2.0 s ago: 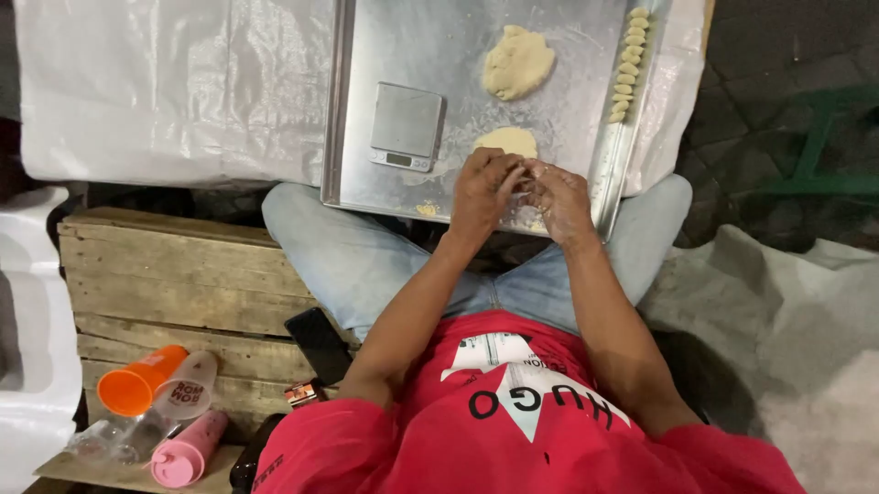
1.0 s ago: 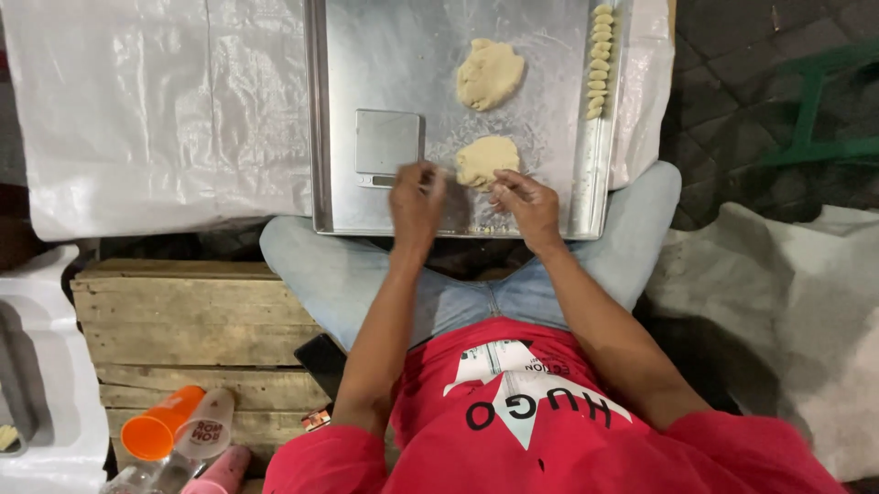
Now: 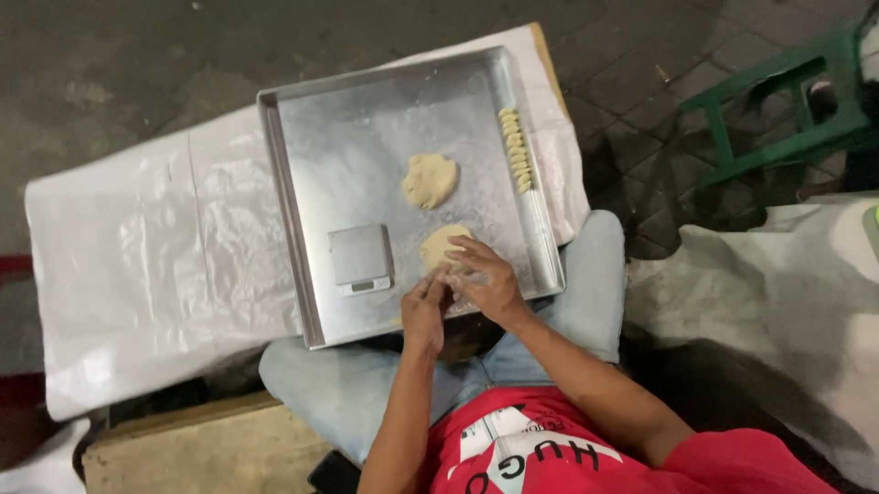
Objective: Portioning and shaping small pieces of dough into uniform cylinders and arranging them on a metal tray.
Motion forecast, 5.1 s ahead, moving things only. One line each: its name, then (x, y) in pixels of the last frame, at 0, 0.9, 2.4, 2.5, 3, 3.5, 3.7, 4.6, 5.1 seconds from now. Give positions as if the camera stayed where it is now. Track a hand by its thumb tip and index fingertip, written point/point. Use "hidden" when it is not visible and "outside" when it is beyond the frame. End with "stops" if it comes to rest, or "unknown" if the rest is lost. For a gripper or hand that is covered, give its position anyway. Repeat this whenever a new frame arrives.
left hand: (442, 271)/(444, 266) (429, 268)/(438, 252) (412, 274)/(418, 213) (449, 295)/(447, 247) (427, 279)/(448, 248) (421, 266)/(450, 231) (400, 264)/(428, 220) (418, 268)/(449, 223) (434, 248)/(460, 218)
right hand: (444, 279)/(445, 253) (438, 280)/(430, 263) (430, 327)/(397, 234) (448, 272)/(434, 198) (409, 337)/(376, 245) (438, 196)/(439, 156) (452, 260)/(429, 187) (450, 222)/(454, 170) (462, 213)/(468, 162)

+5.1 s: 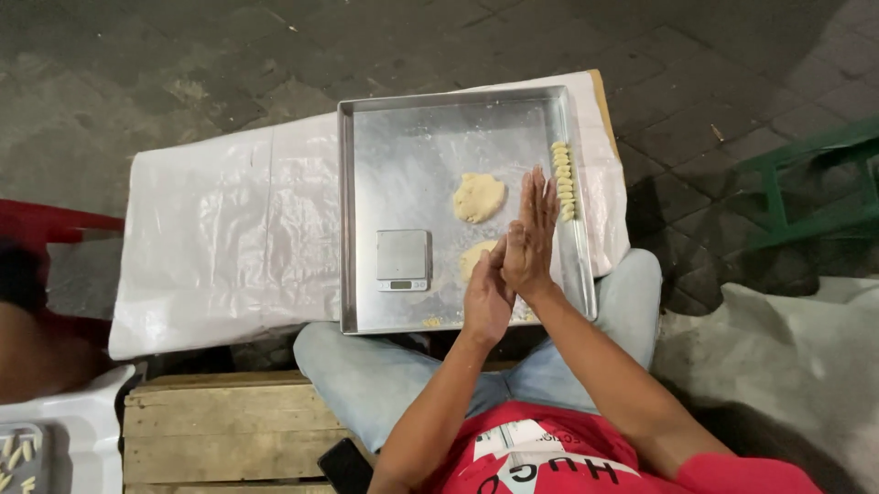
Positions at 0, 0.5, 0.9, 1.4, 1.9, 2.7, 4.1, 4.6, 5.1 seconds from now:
small dough piece: hidden (499, 248) (485, 248) (486, 255) (486, 258) (543, 211) (558, 135) stops
left hand: (481, 252)/(508, 229) (471, 251)/(468, 232) (473, 251)/(472, 232) (474, 261)/(475, 257) (479, 261)/(476, 258) (469, 274)/(466, 262) (480, 281)/(479, 271) stops
right hand: (513, 221)/(525, 177) (485, 250)/(484, 233) (478, 268)/(476, 250) (485, 264)/(484, 248) (486, 267)/(485, 250) (531, 216)/(526, 208) (564, 123)/(556, 135) (581, 127)/(550, 109) (584, 135)/(554, 111)

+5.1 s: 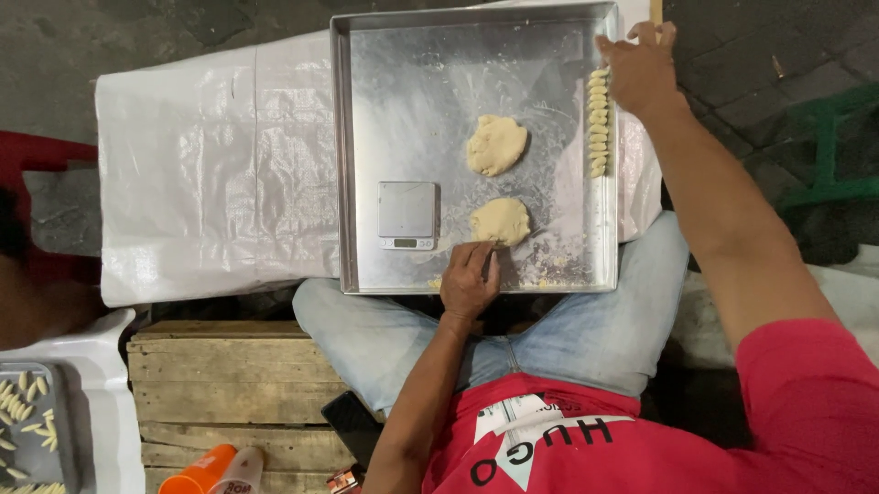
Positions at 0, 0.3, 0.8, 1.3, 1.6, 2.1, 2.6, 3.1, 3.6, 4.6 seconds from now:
right hand: (631, 75)/(598, 40) (627, 76)/(598, 41) (637, 82)/(608, 36) (618, 74)/(597, 36) (617, 63)/(598, 30) (607, 61)/(595, 34) (608, 64)/(584, 40) (611, 71)/(583, 39) (586, 70)/(577, 48) (613, 68)/(581, 35)

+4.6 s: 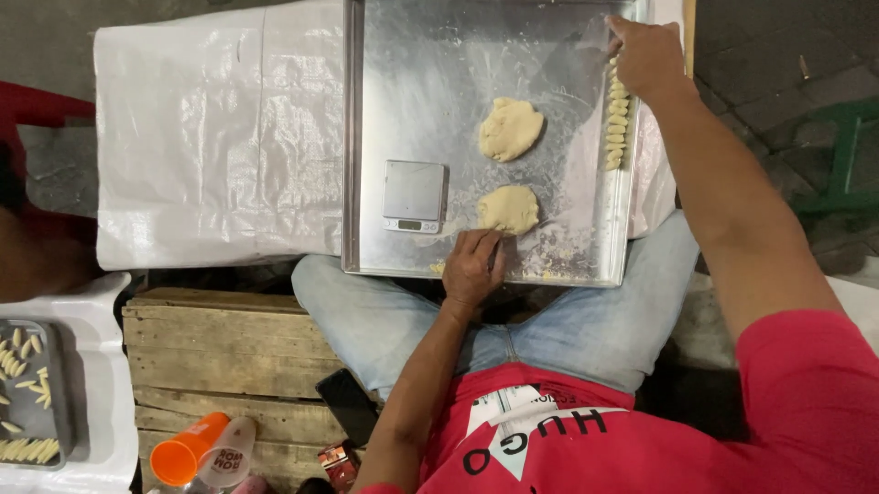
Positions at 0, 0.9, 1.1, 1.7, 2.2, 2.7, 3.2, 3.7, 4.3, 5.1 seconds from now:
small dough piece: hidden hidden hidden hidden hidden hidden hidden hidden (529, 238) (398, 188)
left hand: (497, 247)/(498, 233) (499, 247)/(498, 233) (498, 247)/(498, 232) (497, 247)/(497, 233) (497, 246)/(497, 234) (506, 240)/(504, 218) (508, 226)/(523, 199) (510, 228)/(519, 200) (528, 238)/(525, 216) (406, 195)/(397, 182)
right hand: (641, 55)/(610, 17) (647, 65)/(605, 20) (649, 66)/(608, 18) (641, 64)/(606, 19) (642, 54)/(611, 13) (558, 181)/(558, 164) (523, 227)/(540, 215) (531, 232)/(536, 222) (536, 236)/(532, 223) (530, 236)/(525, 234)

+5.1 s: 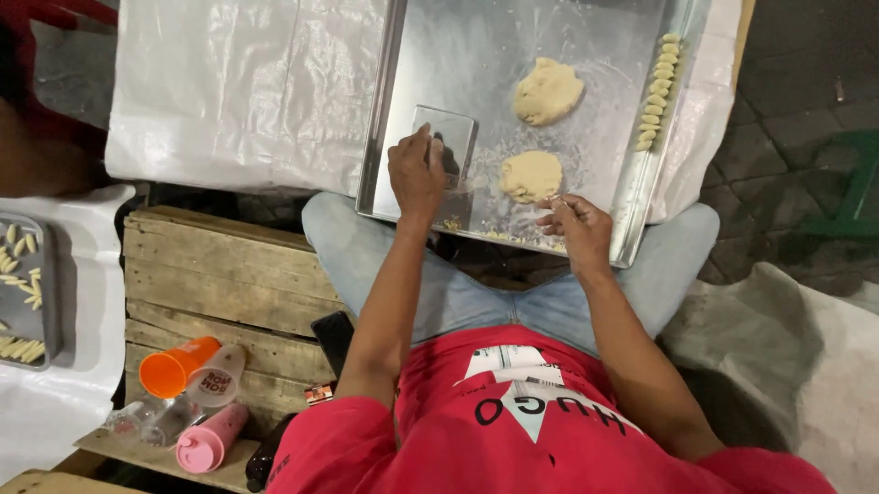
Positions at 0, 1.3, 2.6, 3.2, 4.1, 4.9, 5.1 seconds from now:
small dough piece: (430, 134) (536, 207) hidden hidden hidden hidden hidden
left hand: (437, 143)/(429, 129) (541, 217)/(531, 201) (554, 218)/(562, 197) (510, 155)/(547, 148) (501, 162)/(523, 114) (502, 177)/(532, 145) (500, 175)/(540, 153)
right hand: (555, 202)/(550, 200) (540, 212)/(542, 206) (562, 172)/(569, 145) (541, 175)/(594, 114) (517, 183)/(538, 104) (543, 183)/(559, 122) (533, 191)/(553, 125)

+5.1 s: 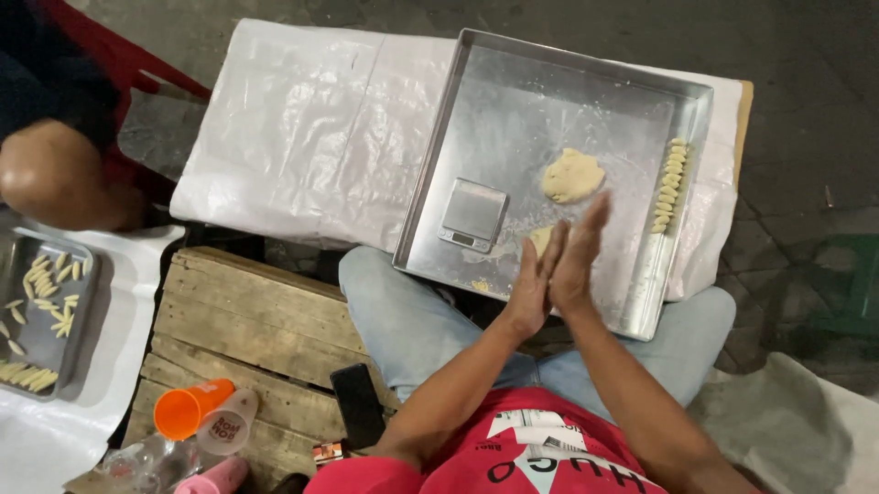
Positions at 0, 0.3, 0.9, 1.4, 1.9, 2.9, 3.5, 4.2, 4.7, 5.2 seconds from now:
small dough piece: hidden hidden (545, 247) (570, 265) (577, 265) (551, 270) (588, 267) (678, 127) (674, 123) (670, 131)
left hand: (532, 238)/(566, 223) (543, 250)/(564, 251) (540, 250)/(536, 230) (316, 214)/(314, 186) (446, 217)/(432, 195) (554, 278)/(555, 259) (579, 181)/(562, 132) (537, 272)/(543, 249) (538, 272)/(543, 252) (541, 272)/(544, 257)
right hand: (564, 253)/(581, 200) (578, 222)/(618, 186) (535, 269)/(540, 251) (569, 268)/(575, 257) (577, 269)/(577, 263) (558, 274)/(560, 266) (592, 249)/(596, 244) (682, 121)/(682, 120) (678, 130)/(674, 125) (677, 135)/(681, 137)

